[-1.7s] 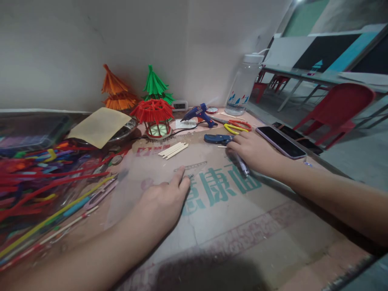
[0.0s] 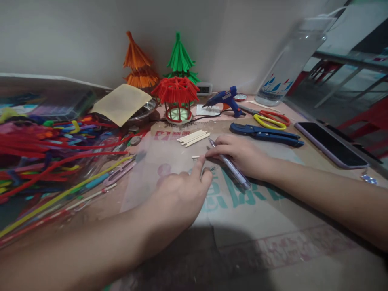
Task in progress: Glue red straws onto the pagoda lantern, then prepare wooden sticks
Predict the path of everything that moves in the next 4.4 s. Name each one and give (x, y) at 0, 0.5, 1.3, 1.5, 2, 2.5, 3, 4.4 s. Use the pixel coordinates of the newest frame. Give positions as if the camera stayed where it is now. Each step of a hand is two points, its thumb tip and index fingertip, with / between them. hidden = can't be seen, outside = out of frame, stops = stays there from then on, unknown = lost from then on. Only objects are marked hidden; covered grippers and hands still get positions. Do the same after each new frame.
purple pen: (230, 166) (229, 164) (230, 165) (230, 165) (229, 163) (230, 164) (249, 158) (240, 156)
right hand: (210, 157)/(205, 158) (210, 156)/(206, 158) (210, 155)/(205, 158) (209, 156)/(205, 158) (209, 156)/(205, 158) (211, 155)/(205, 157) (214, 153)/(220, 151) (211, 155)/(221, 156)

